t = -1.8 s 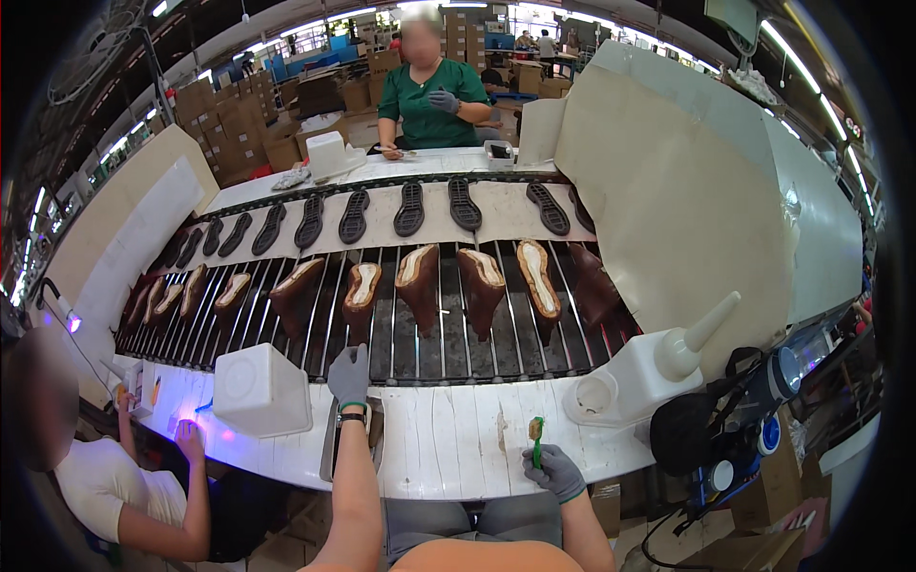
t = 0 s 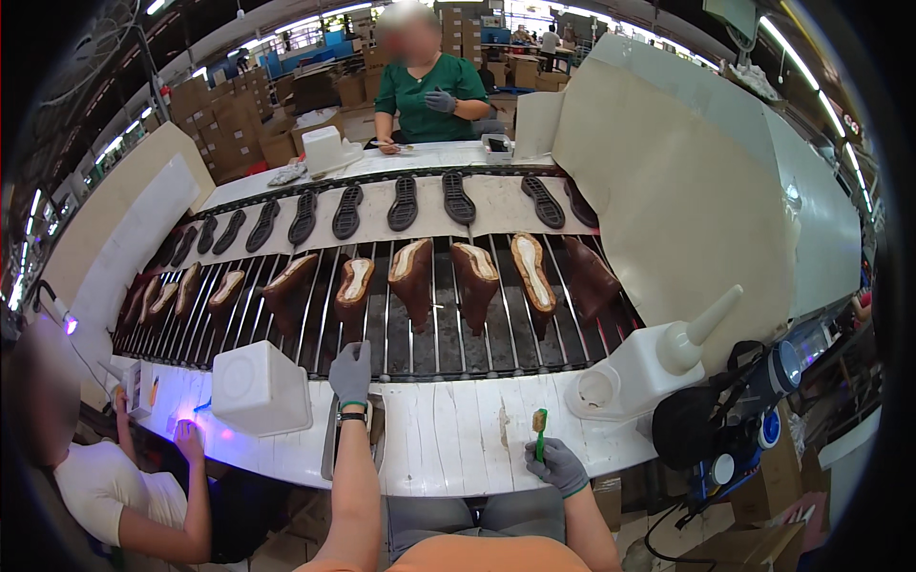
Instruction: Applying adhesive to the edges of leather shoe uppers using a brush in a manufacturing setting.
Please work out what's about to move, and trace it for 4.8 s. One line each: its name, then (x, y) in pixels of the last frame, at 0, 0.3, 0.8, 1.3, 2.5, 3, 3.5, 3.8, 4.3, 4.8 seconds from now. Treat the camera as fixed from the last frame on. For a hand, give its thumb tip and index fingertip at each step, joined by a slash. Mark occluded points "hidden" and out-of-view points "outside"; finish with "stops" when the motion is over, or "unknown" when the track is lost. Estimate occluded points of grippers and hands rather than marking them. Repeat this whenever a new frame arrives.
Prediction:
green toothbrush: (540, 435) (540, 435) (541, 434) (541, 434) (542, 435) (538, 435) (504, 351) (486, 322) (512, 327) (569, 343)
brown leather boot upper: (475, 282) (475, 282) (475, 282) (475, 282) (475, 282) (475, 282) (475, 282) (461, 269) (465, 249) (427, 393)
left hand: (365, 342)/(360, 346) (367, 342)/(362, 346) (368, 342)/(362, 346) (368, 342)/(362, 346) (368, 342)/(362, 346) (371, 342)/(366, 341) (405, 246)/(425, 262) (420, 248)/(436, 259) (410, 232)/(429, 226) (453, 415)/(436, 379)
right hand: (544, 448)/(526, 447) (546, 447)/(528, 448) (547, 448)/(528, 448) (547, 448)/(528, 447) (546, 447)/(528, 448) (543, 449)/(521, 448) (491, 337)/(495, 317) (478, 308)/(483, 297) (507, 308)/(501, 288) (537, 365)/(524, 343)

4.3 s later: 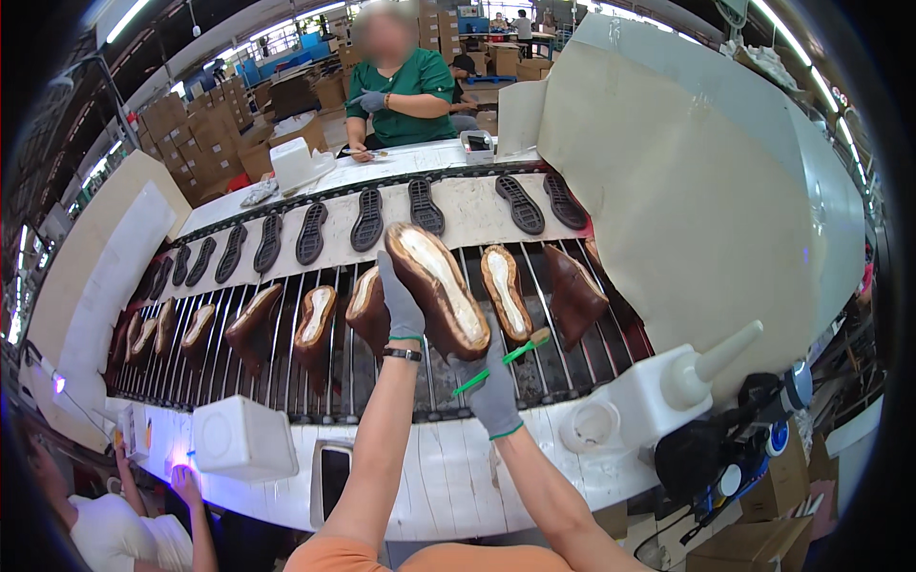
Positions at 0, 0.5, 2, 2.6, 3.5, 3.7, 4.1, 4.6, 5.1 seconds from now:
green toothbrush: (502, 362) (565, 387) (603, 436) (501, 536) (523, 518) (524, 480) (526, 464) (523, 454) (519, 518)
brown leather boot upper: (437, 293) (402, 447) (432, 506) (472, 513) (480, 513) (480, 515) (484, 514) (478, 517) (476, 520)
left hand: (381, 260)/(404, 249) (440, 468)/(418, 434) (468, 506)/(439, 478) (493, 512)/(463, 492) (490, 507)/(468, 494) stops
right hand: (495, 343)/(487, 317) (529, 414)/(515, 388) (609, 441)/(594, 439) (523, 544)/(513, 529) (533, 527)/(530, 511) (537, 493)/(537, 480) (540, 479)/(539, 472) (539, 470)/(536, 463) (533, 529)/(527, 517)

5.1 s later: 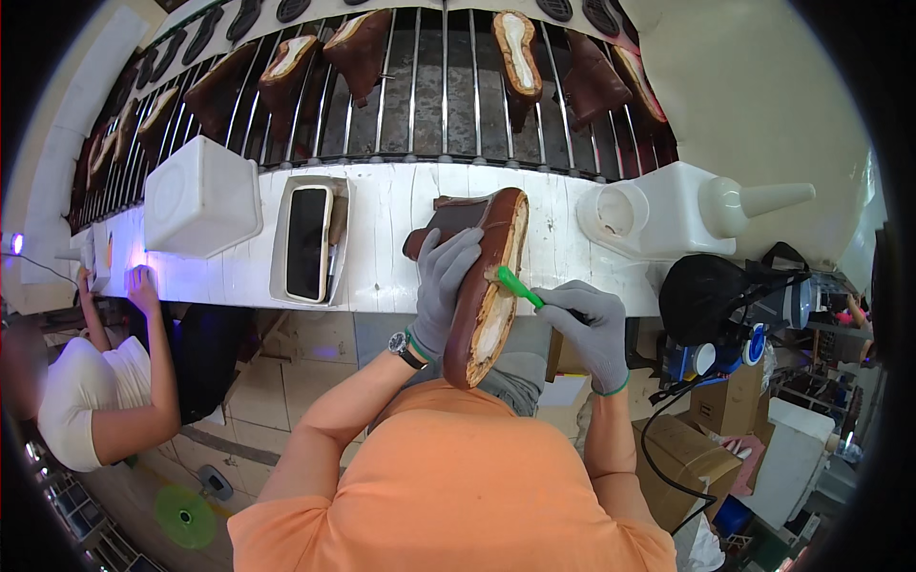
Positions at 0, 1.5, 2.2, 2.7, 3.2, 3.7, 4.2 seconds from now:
green toothbrush: (527, 293) (539, 176) (600, 188) (609, 229) (635, 188) (562, 232) (577, 141)
brown leather boot upper: (477, 283) (506, 212) (452, 179) (441, 186) (450, 225) (490, 253) (505, 252)
left hand: (486, 279)/(475, 251) (465, 260)/(511, 217) (426, 215)/(462, 160) (416, 187)/(425, 159) (454, 197)/(471, 170) (473, 207)/(487, 186) (511, 262)/(484, 172)
right hand: (541, 312)/(536, 293) (586, 207)/(588, 180) (622, 220)/(618, 204) (613, 246)/(620, 243) (639, 213)/(622, 199) (589, 258)/(586, 229) (605, 176)/(600, 148)

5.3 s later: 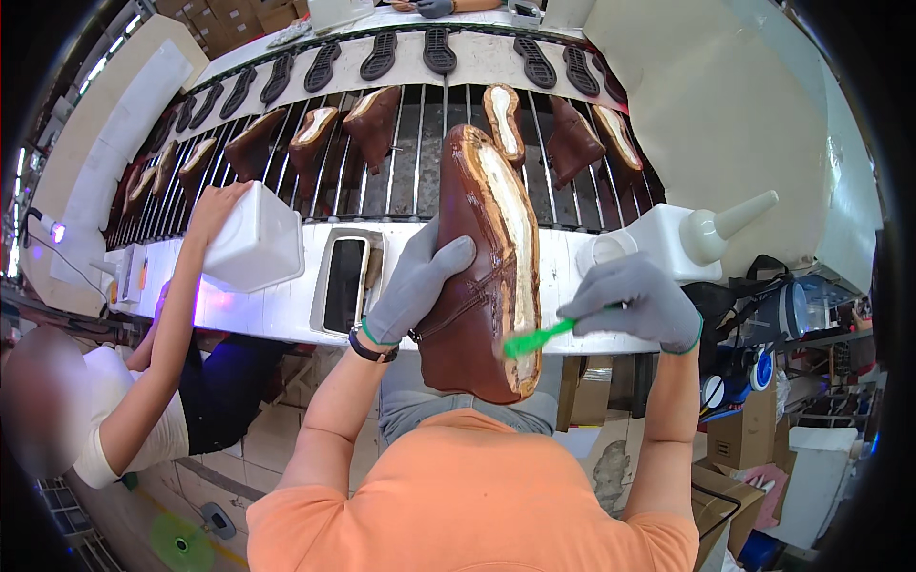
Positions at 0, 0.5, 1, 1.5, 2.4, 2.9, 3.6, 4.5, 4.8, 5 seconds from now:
green toothbrush: (547, 335) (554, 326) (547, 257) (551, 317) (555, 317) (549, 300) (570, 309) (581, 158) (574, 205) (601, 237)
brown leather boot upper: (481, 272) (480, 270) (483, 273) (480, 273) (495, 337) (491, 351) (493, 349) (475, 235) (475, 235) (465, 261)
left hand: (471, 241)/(479, 216) (469, 225)/(480, 211) (470, 226)/(483, 214) (464, 226)/(479, 215) (533, 290)/(547, 284) (553, 394)/(564, 344) (551, 395)/(560, 340) (467, 271)/(446, 270) (455, 269)/(454, 279) (470, 252)/(446, 217)
right hand: (578, 332)/(567, 312) (582, 313)/(573, 294) (584, 263)/(571, 241) (582, 322)/(569, 300) (577, 317)/(563, 295) (565, 298)/(549, 281) (589, 298)/(574, 285) (606, 196)/(601, 172) (597, 235)/(591, 212) (615, 255)/(604, 230)

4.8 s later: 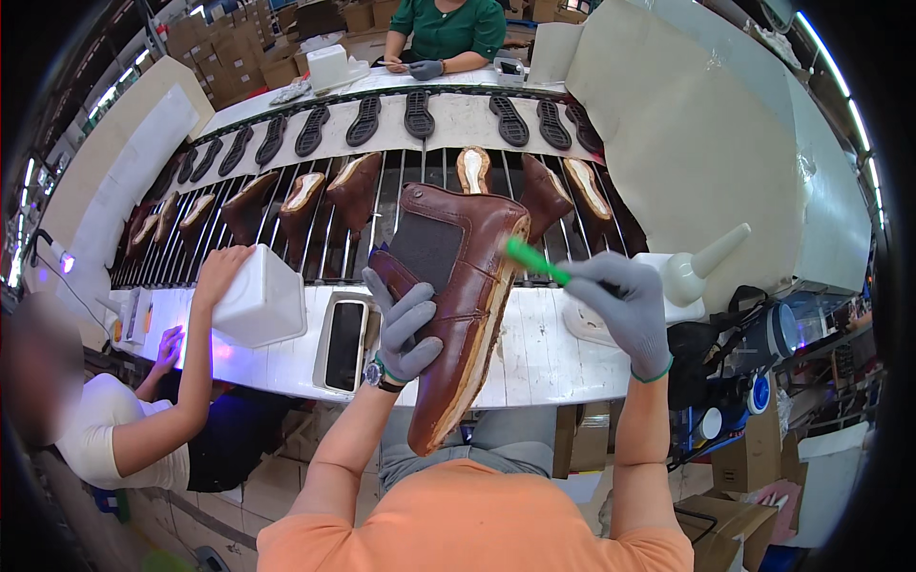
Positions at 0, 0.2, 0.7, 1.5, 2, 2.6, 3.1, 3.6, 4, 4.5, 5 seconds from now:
green toothbrush: (547, 267) (572, 296) (554, 313) (532, 331) (540, 343) (553, 356) (560, 351) (540, 326) (522, 259) (580, 308) (563, 344)
brown leather boot upper: (458, 300) (449, 324) (452, 346) (480, 367) (479, 365) (480, 367) (479, 351) (473, 312) (481, 315) (458, 343) (459, 341)
left hand: (442, 332)/(439, 342) (455, 316)/(430, 286) (466, 306)/(475, 294) (471, 309)/(492, 311) (462, 298)/(488, 313) (468, 302)/(490, 317) (460, 289)/(483, 300) (452, 270)/(457, 256) (465, 283)/(467, 259) (465, 319)/(442, 295) (453, 403)/(444, 334)
right hand: (568, 294)/(562, 273) (585, 310)/(575, 289) (582, 317)/(571, 295) (568, 334)/(556, 312) (572, 343)/(560, 324) (577, 349)/(565, 332) (583, 347)/(572, 331) (558, 323)/(549, 309) (548, 269)/(542, 256) (579, 321)/(564, 322) (565, 354)/(549, 353)

